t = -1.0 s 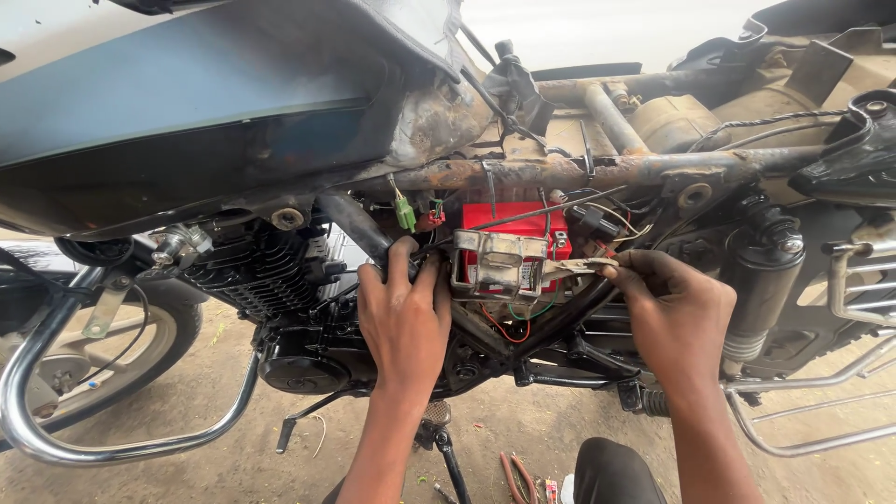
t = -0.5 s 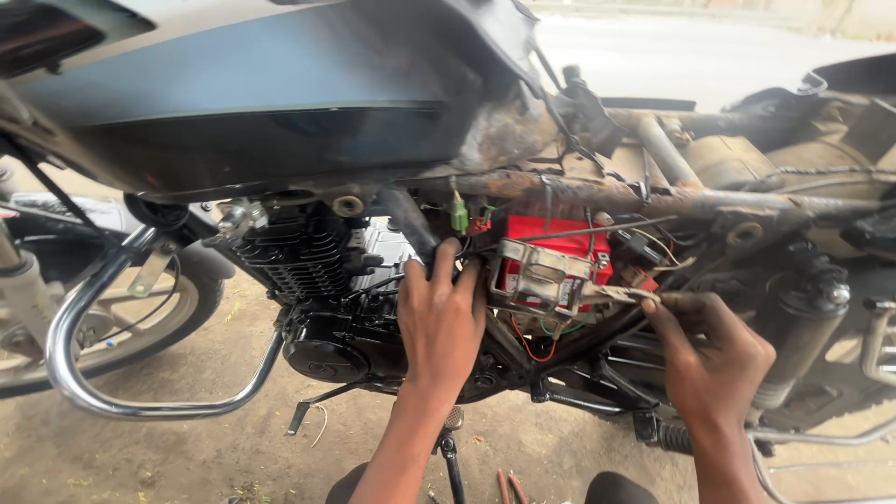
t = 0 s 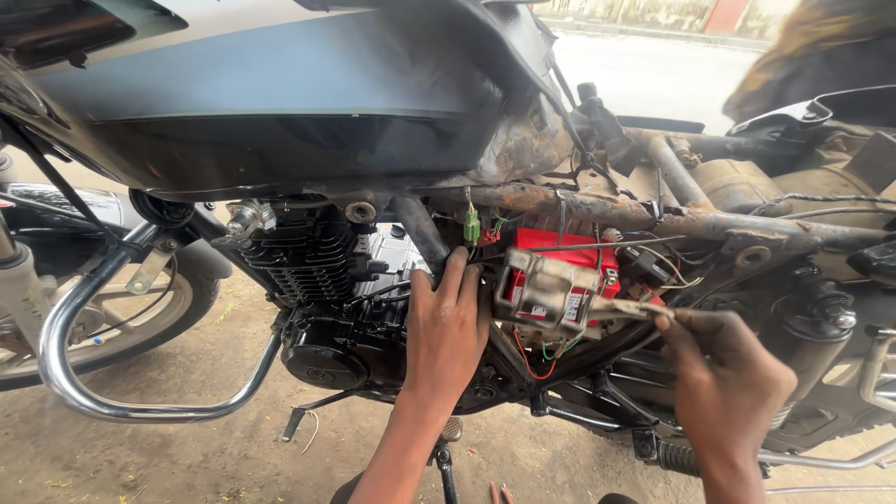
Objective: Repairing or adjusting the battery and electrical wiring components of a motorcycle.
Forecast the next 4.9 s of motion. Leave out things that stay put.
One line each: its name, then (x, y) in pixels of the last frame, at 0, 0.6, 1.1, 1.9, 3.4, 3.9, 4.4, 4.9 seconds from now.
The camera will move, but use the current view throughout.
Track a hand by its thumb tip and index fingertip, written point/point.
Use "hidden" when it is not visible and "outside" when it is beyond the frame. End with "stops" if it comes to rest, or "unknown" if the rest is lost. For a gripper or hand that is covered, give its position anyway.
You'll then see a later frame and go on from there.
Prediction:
metal battery holder bracket: (554, 293) (556, 288) (562, 307) (595, 444) outside outside hidden hidden
ribbed rubber folding passenger footpeg: (679, 458) (679, 458) (679, 458) (679, 458) (721, 446) (708, 454) (666, 447) (664, 481)
left hand: (479, 312)/(468, 270) (480, 301)/(470, 270) (481, 305)/(486, 279) (468, 467)/(455, 429) outside outside outside (480, 451)/(471, 435)
right hand: (667, 317)/(678, 314) (662, 305)/(671, 300) (675, 337)/(691, 331) (706, 476)/(705, 471) (710, 455)/(733, 439) (701, 471)/(725, 459) outside/(679, 497) (633, 480)/(683, 458)

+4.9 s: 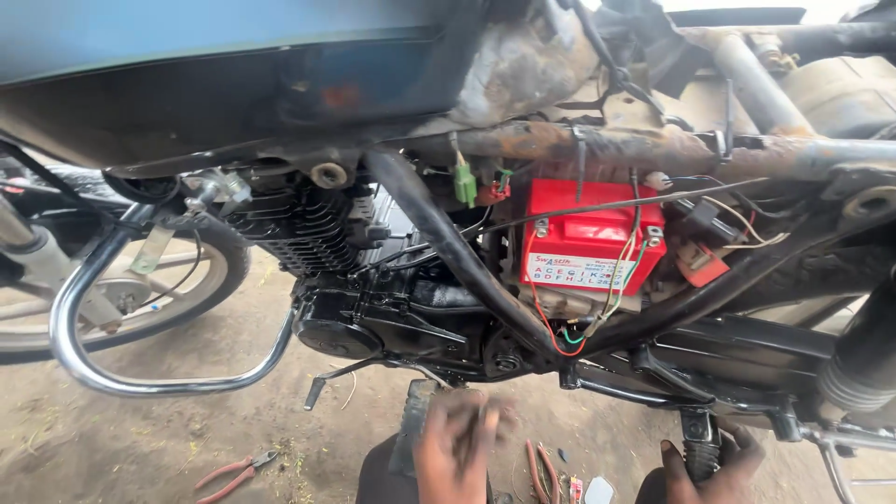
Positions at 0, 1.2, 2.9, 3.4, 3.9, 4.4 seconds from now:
left hand: (492, 417)/(483, 400) (497, 238)/(485, 232) (484, 242)/(494, 216) (482, 245)/(496, 217) (487, 236)/(490, 214) (497, 233)/(485, 215)

